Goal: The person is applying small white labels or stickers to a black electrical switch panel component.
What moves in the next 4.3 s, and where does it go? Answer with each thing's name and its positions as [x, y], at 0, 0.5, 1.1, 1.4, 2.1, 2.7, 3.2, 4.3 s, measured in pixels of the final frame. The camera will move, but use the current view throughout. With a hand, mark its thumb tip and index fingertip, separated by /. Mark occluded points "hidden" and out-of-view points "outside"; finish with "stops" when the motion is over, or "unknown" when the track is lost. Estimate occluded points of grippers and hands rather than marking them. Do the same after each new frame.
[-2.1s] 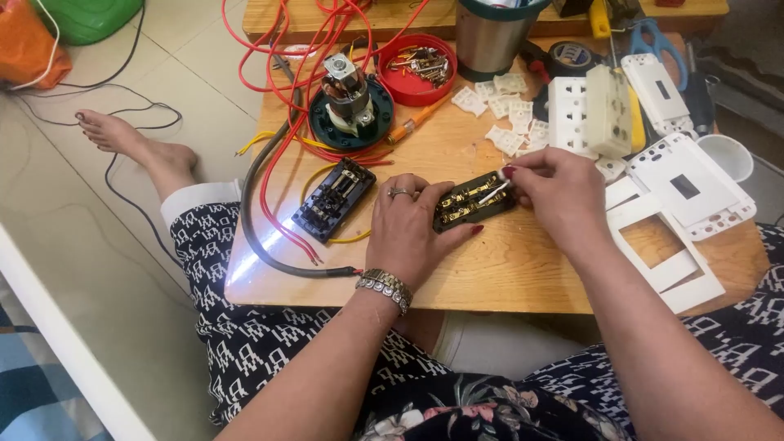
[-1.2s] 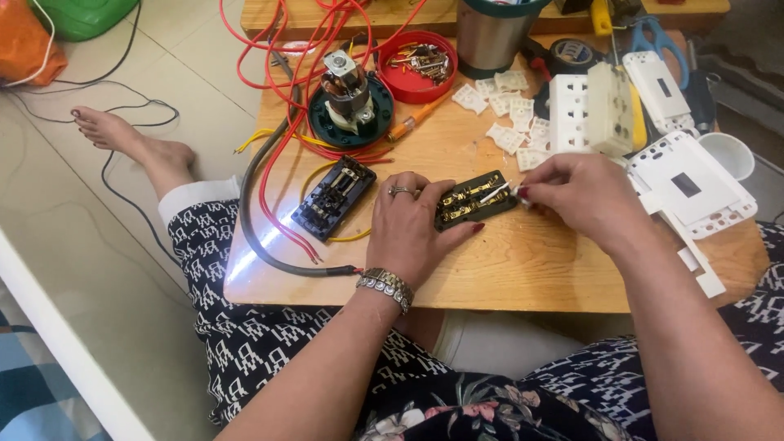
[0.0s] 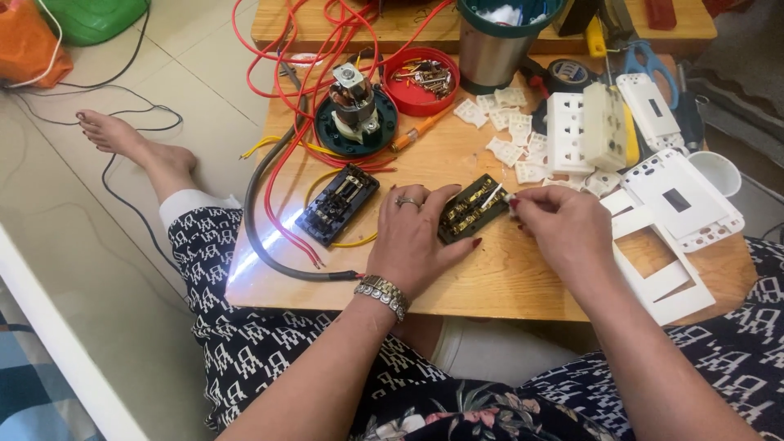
small white wad: [510, 201] [485, 215] [485, 207] [512, 198] [491, 207] [486, 211] [501, 204] [471, 228]
right hand: [522, 209]/[520, 199] [494, 221]/[489, 214] [494, 216]/[494, 209] [521, 204]/[521, 197] [503, 213]/[499, 205] [499, 215]/[492, 209] [515, 209]/[507, 200] [477, 233]/[478, 228]

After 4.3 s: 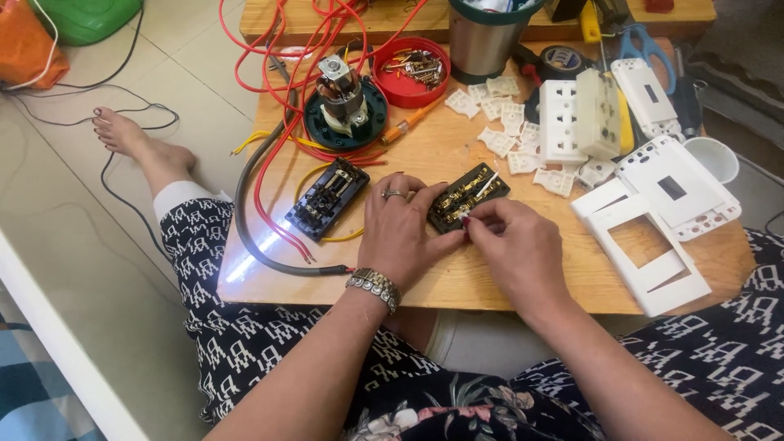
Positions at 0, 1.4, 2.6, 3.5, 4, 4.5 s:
small white wad: [464, 220] [468, 203] [480, 192] [487, 198] [491, 196] [483, 196]
right hand: [470, 225]/[471, 221] [474, 212]/[482, 210] [487, 200]/[489, 195] [494, 194]/[495, 194] [501, 194]/[499, 192] [492, 204]/[488, 195]

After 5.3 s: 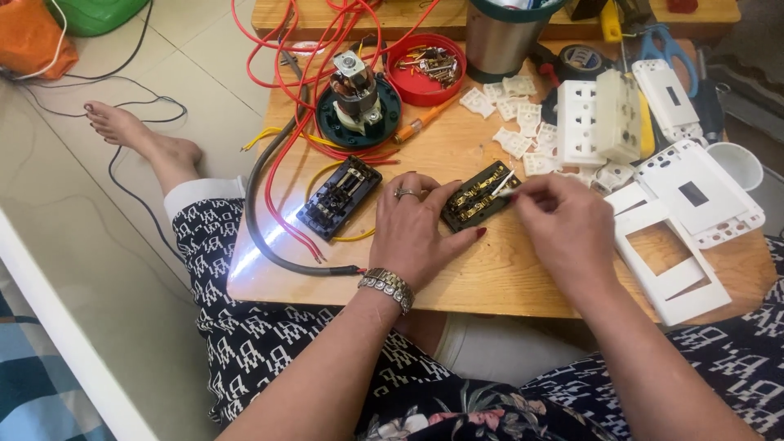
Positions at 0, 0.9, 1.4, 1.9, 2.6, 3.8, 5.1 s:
small white wad: [505, 192] [519, 178] [517, 185] [522, 177] [514, 184] [518, 179] [504, 162]
right hand: [522, 201]/[519, 195] [532, 185]/[523, 175] [528, 189]/[521, 179] [534, 183]/[525, 165] [524, 191]/[519, 175] [525, 182]/[521, 180] [521, 159]/[513, 158]

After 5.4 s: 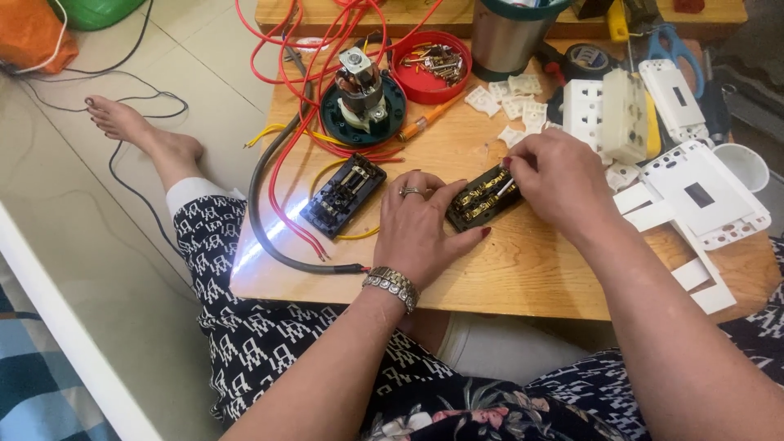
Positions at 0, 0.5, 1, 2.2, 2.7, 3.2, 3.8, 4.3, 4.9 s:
small white wad: [503, 164] [511, 199] [479, 207] [468, 206] [463, 190] [477, 191] [500, 171] [485, 178] [498, 173]
right hand: [518, 161]/[514, 160] [521, 196]/[516, 193] [487, 209]/[486, 205] [477, 206]/[474, 203] [476, 190]/[472, 192] [486, 193]/[486, 192] [507, 175]/[503, 172] [497, 179]/[495, 178] [509, 177]/[505, 172]

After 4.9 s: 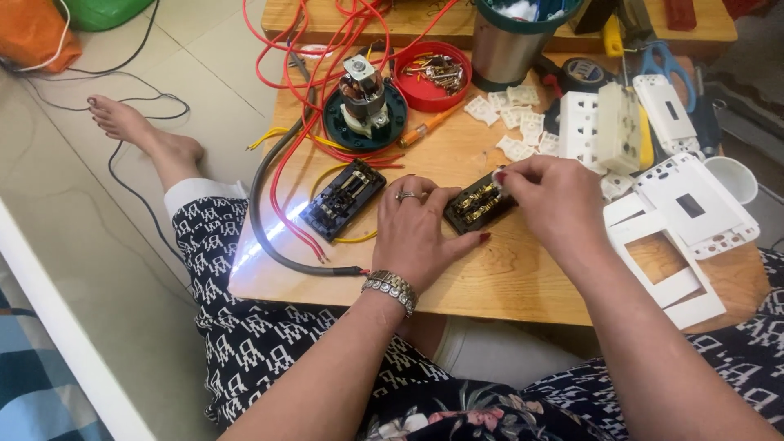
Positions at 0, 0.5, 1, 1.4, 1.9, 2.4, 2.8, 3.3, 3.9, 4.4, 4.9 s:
black switch panel with brass contacts: [480, 202] [477, 201] [476, 204] [477, 202] [477, 205] [470, 207] [478, 205] [470, 207] [464, 212] [457, 211] [488, 195]
small white wad: [497, 178] [482, 184] [488, 178] [483, 191] [481, 184] [477, 188] [484, 185] [464, 200] [456, 197] [458, 203] [536, 203]
right hand: [508, 182]/[504, 177] [499, 187]/[494, 185] [501, 183]/[496, 182] [501, 192]/[500, 188] [497, 182]/[492, 178] [488, 192]/[488, 188] [498, 185]/[496, 181] [476, 203]/[474, 202] [470, 198]/[470, 195] [469, 207]/[472, 206] [541, 203]/[541, 199]

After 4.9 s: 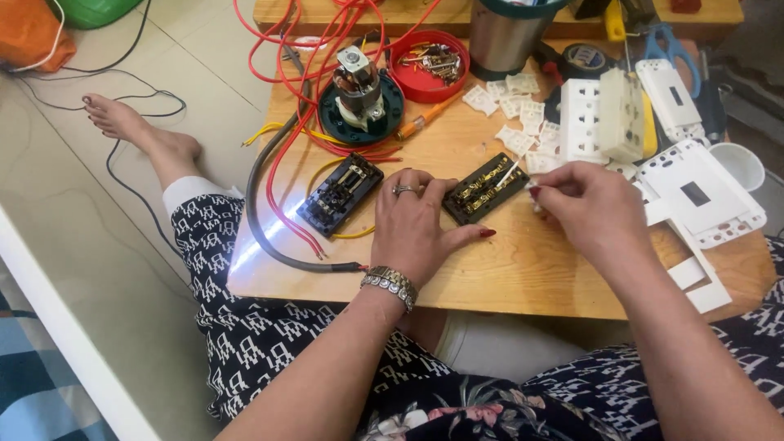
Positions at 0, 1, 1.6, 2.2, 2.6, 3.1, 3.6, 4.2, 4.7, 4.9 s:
small white wad: [534, 196] [490, 206] [521, 186] [511, 193] [521, 190] [513, 186] [508, 186] [509, 183] [502, 190] [500, 191]
right hand: [540, 196]/[540, 192] [495, 214]/[496, 209] [535, 187]/[530, 173] [520, 208]/[522, 188] [534, 195]/[533, 183] [526, 191]/[524, 179] [524, 192]/[516, 179] [522, 193]/[530, 182] [513, 199]/[511, 193] [510, 199]/[511, 191]

